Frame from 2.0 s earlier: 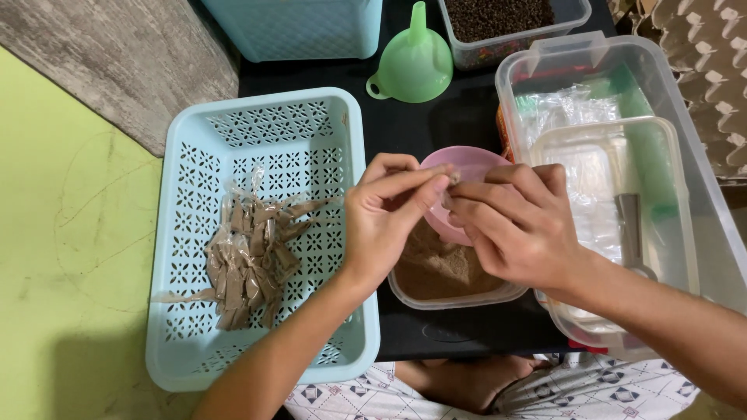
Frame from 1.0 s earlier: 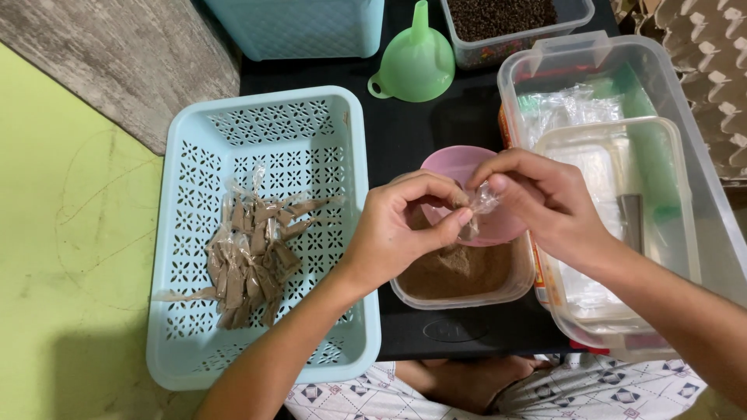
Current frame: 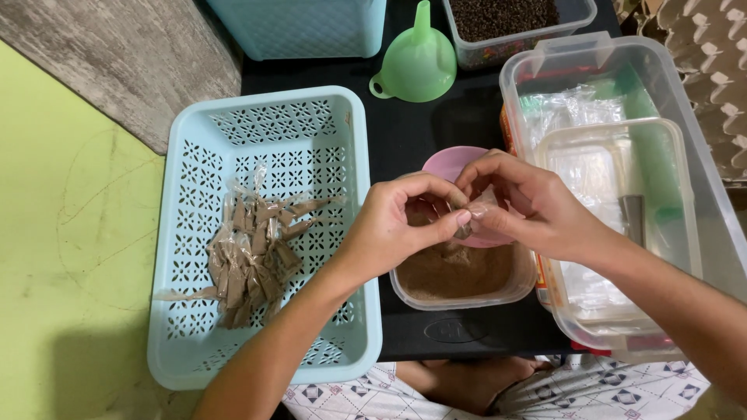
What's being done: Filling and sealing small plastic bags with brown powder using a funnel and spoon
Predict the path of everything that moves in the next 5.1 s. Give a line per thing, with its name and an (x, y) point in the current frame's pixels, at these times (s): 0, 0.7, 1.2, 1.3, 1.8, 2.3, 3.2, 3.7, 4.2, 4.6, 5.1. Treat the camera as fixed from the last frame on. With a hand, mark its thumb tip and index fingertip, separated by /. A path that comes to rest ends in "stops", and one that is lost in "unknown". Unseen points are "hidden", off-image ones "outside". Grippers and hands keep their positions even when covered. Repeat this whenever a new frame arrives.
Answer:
small plastic bag of brown powder: (465, 219) (465, 219) (462, 217) (462, 216) (465, 221) (459, 223) (475, 236) (464, 236) (462, 222) (468, 226) (471, 221)
left hand: (468, 223)/(468, 207) (468, 219)/(469, 204) (463, 219)/(465, 205) (464, 217)/(464, 203) (466, 215)/(465, 202) (456, 206)/(459, 198) (470, 232)/(481, 224) (461, 223)/(464, 218) (460, 218)/(472, 195) (461, 229)/(474, 221) (465, 228)/(475, 204)
right hand: (468, 211)/(461, 192) (470, 209)/(464, 196) (469, 210)/(467, 198) (469, 208)/(469, 198) (470, 210)/(470, 206) (470, 211)/(466, 205) (481, 216)/(482, 223) (478, 215)/(469, 204) (479, 202)/(477, 195) (492, 198)/(489, 196) (501, 191)/(499, 189)

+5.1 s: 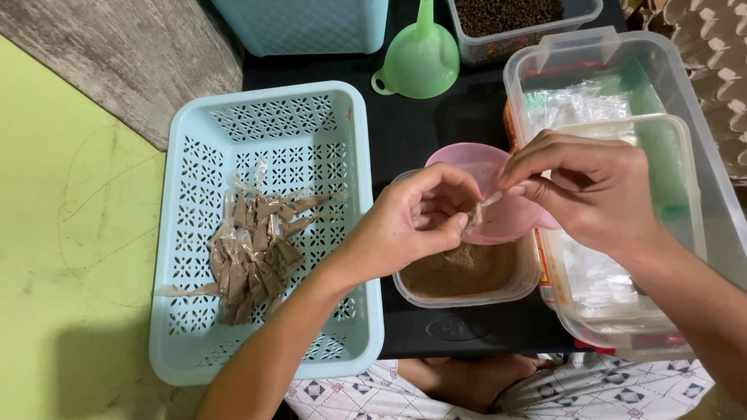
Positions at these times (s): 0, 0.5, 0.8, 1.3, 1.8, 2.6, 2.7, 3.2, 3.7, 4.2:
small plastic bag of brown powder: (474, 217) (474, 215) (476, 216) (452, 198) (274, 206) (267, 215) hidden hidden hidden hidden
empty clear plastic bag: hidden hidden hidden hidden hidden hidden hidden hidden (596, 169) (433, 154)
left hand: (467, 224)/(478, 200) (462, 226)/(475, 198) (459, 227)/(476, 204) (445, 227)/(459, 188) (287, 209)/(254, 156) (466, 198)/(464, 147) (457, 194)/(458, 147) (458, 199)/(463, 170) (457, 201)/(462, 173) (452, 203)/(484, 215)
right hand: (505, 187)/(503, 185) (511, 177)/(511, 174) (517, 168)/(521, 165) (525, 148)/(519, 143) (500, 166)/(491, 163) (560, 165)/(554, 157) (593, 161)/(590, 156) (582, 207)/(588, 193) (621, 157)/(601, 163) (456, 219)/(459, 224)

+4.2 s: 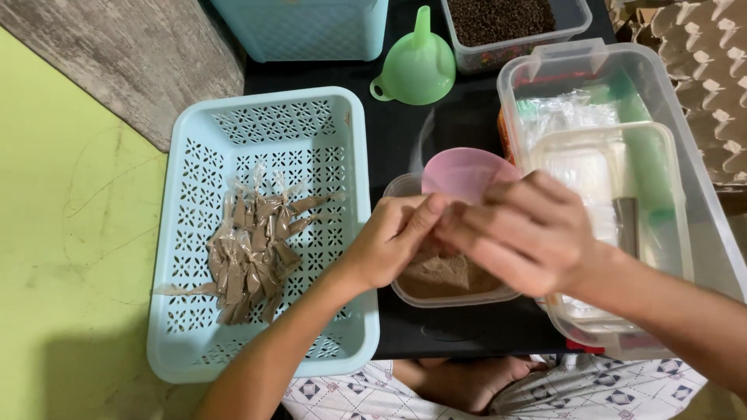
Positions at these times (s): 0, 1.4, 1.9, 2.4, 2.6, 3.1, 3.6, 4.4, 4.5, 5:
empty clear plastic bag: (425, 157) (445, 205) (465, 193) (439, 176) (394, 163) (425, 254) (424, 251) (448, 217) (450, 219) (457, 217)
left hand: (443, 204)/(474, 216) (433, 191)/(445, 204) (442, 202)/(449, 226) (410, 172)/(405, 170) (398, 166)/(391, 163) (455, 224)/(453, 217) (460, 228)/(457, 227) (455, 210)/(462, 206) stops
right hand: (446, 219)/(450, 224) (458, 202)/(459, 197) (503, 160)/(474, 166) (484, 187)/(486, 169) (451, 240)/(461, 228) (462, 208)/(461, 181) (472, 211)/(466, 216) (462, 201)/(455, 181) (464, 203)/(458, 187) (464, 187)/(468, 203)

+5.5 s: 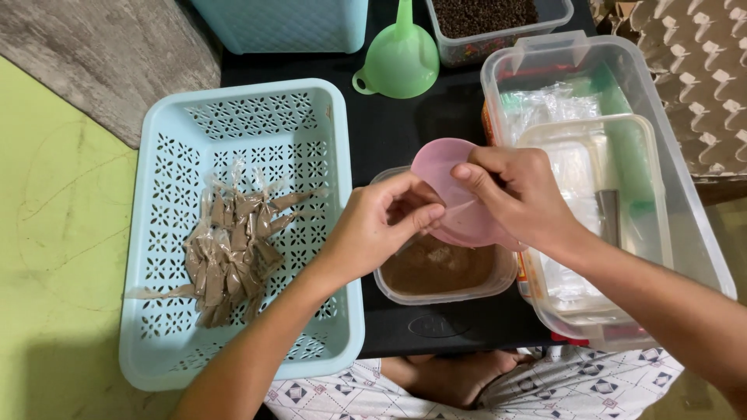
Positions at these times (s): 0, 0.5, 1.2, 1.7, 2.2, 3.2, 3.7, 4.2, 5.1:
empty clear plastic bag: (439, 217) (443, 215) (440, 205) (431, 204) (433, 216) (438, 198) (448, 212) (449, 211) (438, 211)
left hand: (443, 207)/(444, 202) (439, 206)/(441, 197) (450, 220)/(443, 203) (433, 195)/(433, 201) (441, 203)/(435, 216) (438, 200)/(439, 196) (445, 215)/(439, 211) (442, 213)/(439, 214) (439, 213)/(436, 211)
right hand: (456, 172)/(471, 196) (454, 173)/(470, 197) (450, 182)/(457, 200) (441, 194)/(434, 168) (446, 190)/(456, 206) (447, 177)/(447, 186) (456, 174)/(475, 215) (462, 174)/(469, 209) (455, 177)/(464, 191)

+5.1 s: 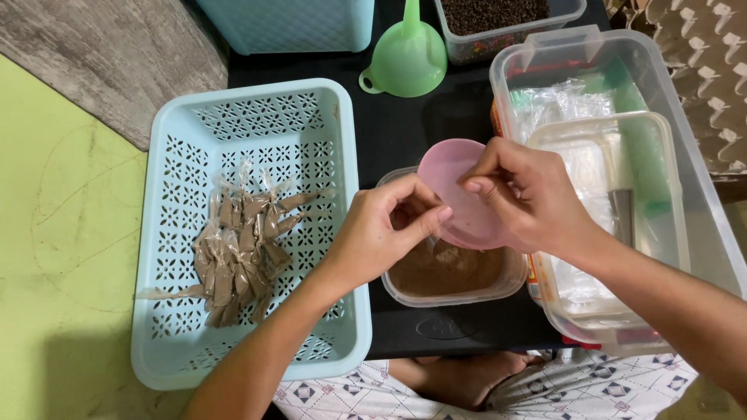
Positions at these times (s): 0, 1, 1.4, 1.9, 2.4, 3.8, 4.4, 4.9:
empty clear plastic bag: (447, 212) (435, 210) (453, 198) (450, 200) (432, 194) (442, 199) (448, 180) (443, 194)
left hand: (449, 214)/(445, 212) (446, 217)/(447, 191) (454, 211)/(453, 196) (435, 199)/(441, 210) (413, 184)/(424, 187) (436, 185)/(442, 192) (437, 185)/(438, 187) (439, 188)/(437, 189)
right hand: (465, 178)/(474, 192) (446, 209)/(457, 212) (467, 169)/(469, 194) (463, 183)/(467, 179) (449, 188)/(446, 179) (441, 187)/(439, 184) (463, 153)/(461, 142) (451, 180)/(450, 171)

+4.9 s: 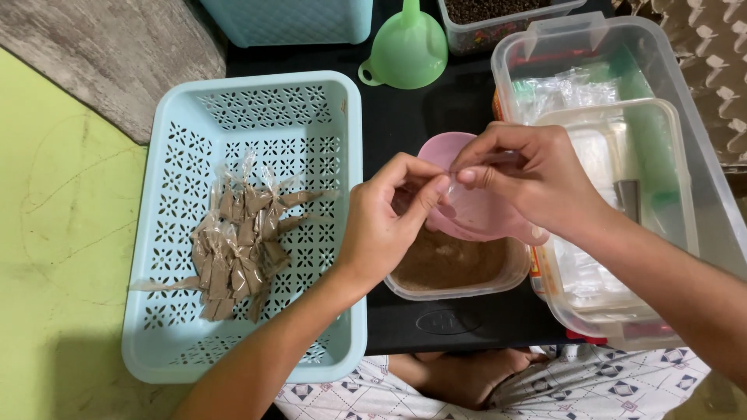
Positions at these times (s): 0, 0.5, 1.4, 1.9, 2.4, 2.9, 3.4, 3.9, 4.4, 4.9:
empty clear plastic bag: (449, 189) (450, 191) (451, 178) (437, 218) (456, 230) (458, 227) (455, 222) (464, 230) (461, 235) (448, 223)
left hand: (445, 183)/(443, 184) (450, 185)/(448, 184) (435, 176)/(431, 171) (450, 194)/(448, 187) (456, 198)/(451, 176) (456, 199)/(453, 185) (436, 187)/(432, 178) (367, 199)/(384, 156) (440, 189)/(435, 149) (455, 204)/(457, 191)
right hand: (459, 175)/(458, 166) (454, 170)/(468, 186) (477, 149)/(477, 157) (451, 190)/(461, 186) (468, 167)/(466, 173) (450, 176)/(461, 182) (449, 181)/(444, 170) (464, 183)/(466, 173) (466, 201)/(472, 185) (461, 191)/(454, 184)

